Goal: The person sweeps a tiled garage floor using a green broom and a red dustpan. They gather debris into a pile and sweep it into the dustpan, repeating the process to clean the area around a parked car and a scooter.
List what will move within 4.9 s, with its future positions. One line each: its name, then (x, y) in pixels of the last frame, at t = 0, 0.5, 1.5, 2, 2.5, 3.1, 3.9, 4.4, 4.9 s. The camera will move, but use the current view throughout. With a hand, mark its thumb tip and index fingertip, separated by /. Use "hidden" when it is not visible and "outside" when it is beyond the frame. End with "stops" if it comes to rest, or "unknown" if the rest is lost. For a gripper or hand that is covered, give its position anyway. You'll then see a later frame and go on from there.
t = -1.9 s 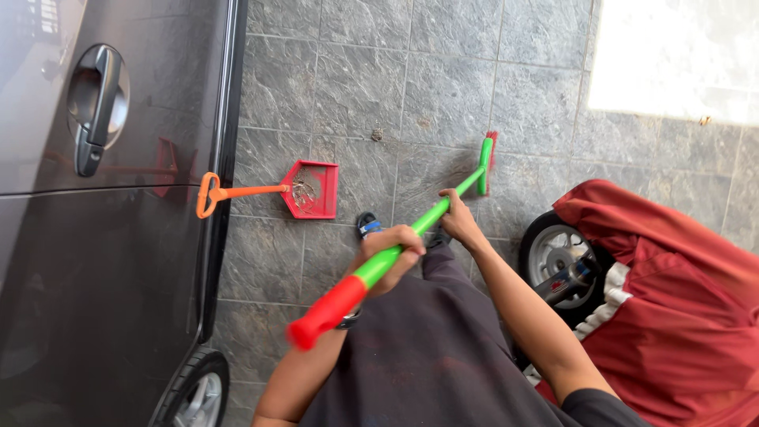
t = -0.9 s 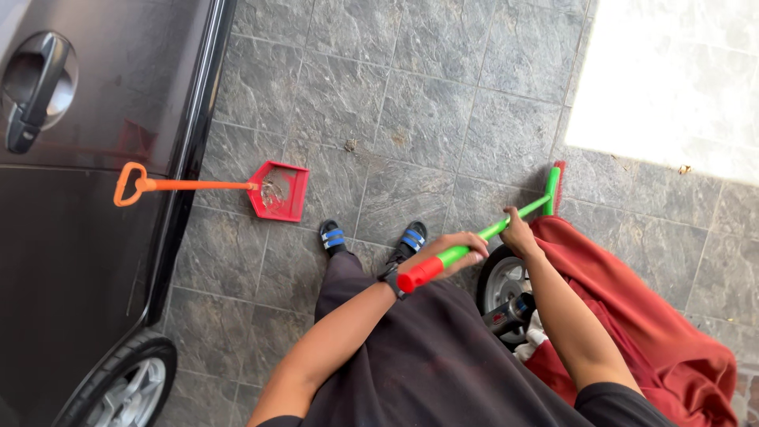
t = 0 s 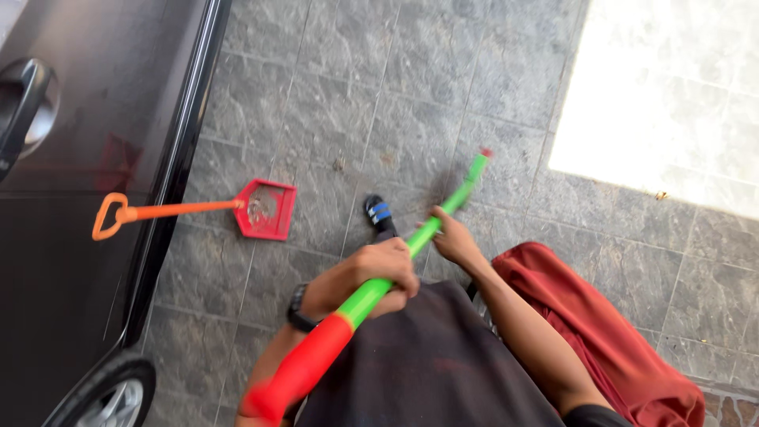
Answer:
green broom with red grip and bristles: (423, 234) (482, 193) (501, 164) (464, 132) (527, 57) (442, 8) outside (439, 2) outside
left hand: (404, 290)/(408, 292) (475, 221)/(475, 214) (500, 181)/(510, 170) (524, 141)/(530, 137) (550, 41)/(557, 34) outside outside outside outside
right hand: (424, 226)/(432, 217) (475, 191)/(489, 169) (494, 177)/(493, 164) (440, 146)/(441, 141) (516, 91)/(515, 83) (427, 48)/(436, 50) (482, 10)/(487, 4) (410, 48)/(416, 46) (541, 25)/(545, 19)

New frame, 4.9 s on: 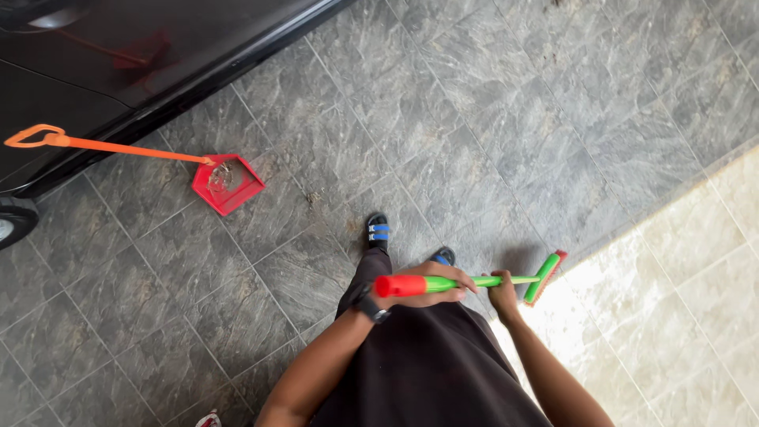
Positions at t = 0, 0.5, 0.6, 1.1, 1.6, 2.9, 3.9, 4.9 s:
green broom with red grip and bristles: (484, 281) (445, 242) (434, 233) (491, 270) (527, 262) (507, 128) (603, 145) (553, 132)
left hand: (461, 296)/(473, 290) (456, 279)/(468, 275) (460, 285)/(470, 284) (495, 309)/(504, 307) (557, 285)/(567, 284) (597, 129)/(611, 114) (684, 137)/(683, 132) (607, 142)/(607, 135)
right hand: (482, 274)/(491, 270) (428, 237)/(436, 228) (415, 220)/(424, 215) (479, 268)/(481, 257) (504, 260)/(509, 250) (472, 149)/(474, 146) (564, 161)/(560, 155) (520, 134)/(518, 126)

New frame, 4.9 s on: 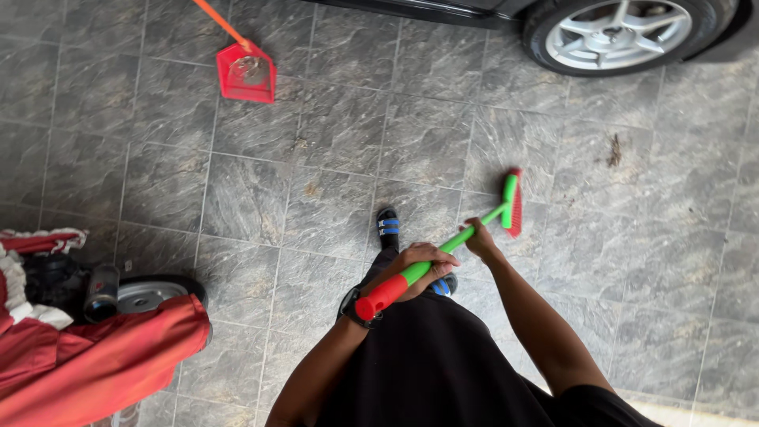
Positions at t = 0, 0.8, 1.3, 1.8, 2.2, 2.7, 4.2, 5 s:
green broom with red grip and bristles: (458, 240) (392, 229) (367, 229) (374, 198) (386, 191) (328, 215) (351, 185) (323, 160)
left hand: (448, 270)/(455, 265) (342, 273)/(346, 253) (351, 263)/(355, 257) (342, 237)/(342, 231) (366, 218)/(370, 212) (321, 274)/(324, 267) (325, 213)/(324, 211) (290, 193)/(286, 187)
right hand: (456, 225)/(461, 219) (406, 227)/(412, 217) (374, 225)/(375, 220) (395, 190)/(392, 175) (389, 184)/(392, 165) (333, 205)/(340, 195) (358, 176)/(364, 165) (344, 152)/(343, 134)

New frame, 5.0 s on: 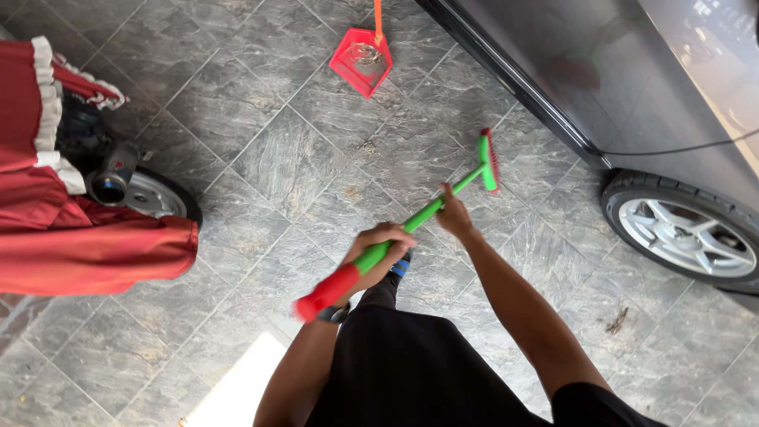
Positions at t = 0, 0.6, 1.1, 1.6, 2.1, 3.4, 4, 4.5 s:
green broom with red grip and bristles: (425, 215) (374, 234) (393, 260) (369, 270) (443, 320) (415, 320) (353, 273) (406, 306)
left hand: (408, 250)/(411, 246) (377, 298)/(381, 297) (376, 289)/(386, 285) (351, 343)/(364, 343) (431, 354)/(441, 352) (402, 388)/(409, 387) (306, 341)/(317, 336) (398, 341)/(411, 347)
right hand: (430, 204)/(438, 188) (367, 218)/(377, 215) (392, 249)/(401, 250) (371, 247)/(378, 242) (435, 313)/(441, 297) (413, 301)/(420, 298) (364, 257)/(373, 255) (398, 301)/(401, 292)

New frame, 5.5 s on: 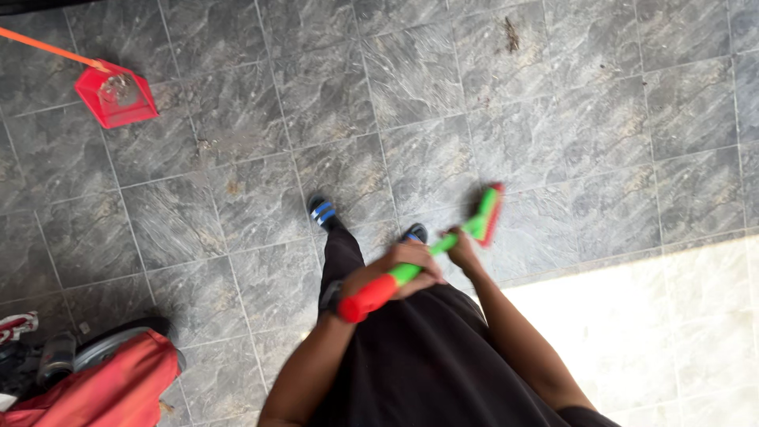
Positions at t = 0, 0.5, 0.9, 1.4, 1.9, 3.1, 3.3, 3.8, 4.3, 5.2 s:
green broom with red grip and bristles: (441, 247) (422, 222) (475, 201) (394, 133) (540, 152) (526, 158) (517, 165) (408, 162) (435, 138) (390, 189)
left hand: (437, 282)/(437, 279) (406, 275)/(418, 281) (464, 216)/(471, 210) (398, 161)/(404, 156) (539, 165)/(543, 160) (536, 175)/(542, 166) (531, 180)/(537, 176) (442, 189)/(442, 188) (439, 172)/(437, 165) (388, 239)/(361, 207)
right hand: (438, 230)/(445, 230) (414, 217)/(424, 215) (467, 194)/(477, 193) (389, 146)/(398, 142) (530, 159)/(533, 148) (510, 166)/(508, 155) (498, 163)/(499, 161) (388, 158)/(393, 155) (431, 136)/(426, 117) (393, 183)/(392, 170)

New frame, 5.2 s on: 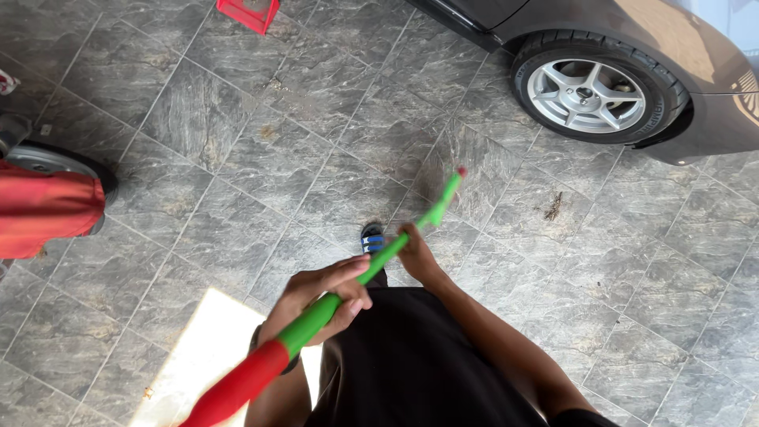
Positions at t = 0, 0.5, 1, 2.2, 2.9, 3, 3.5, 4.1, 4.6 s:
green broom with red grip and bristles: (388, 253) (392, 256) (410, 245) (568, 330) (572, 319) (560, 289) (593, 305) (652, 416) outside
left hand: (363, 300)/(367, 264) (381, 281)/(393, 280) (411, 298)/(420, 295) (646, 421)/outside (629, 350)/(638, 355) (628, 329)/(642, 336) (679, 356)/(705, 367) outside outside
right hand: (390, 244)/(397, 233) (387, 242)/(393, 241) (400, 238)/(410, 228) (515, 295)/(517, 295) (536, 303)/(540, 301) (521, 269)/(522, 273) (539, 293)/(543, 286) (598, 377)/(597, 375) (630, 419)/(630, 414)

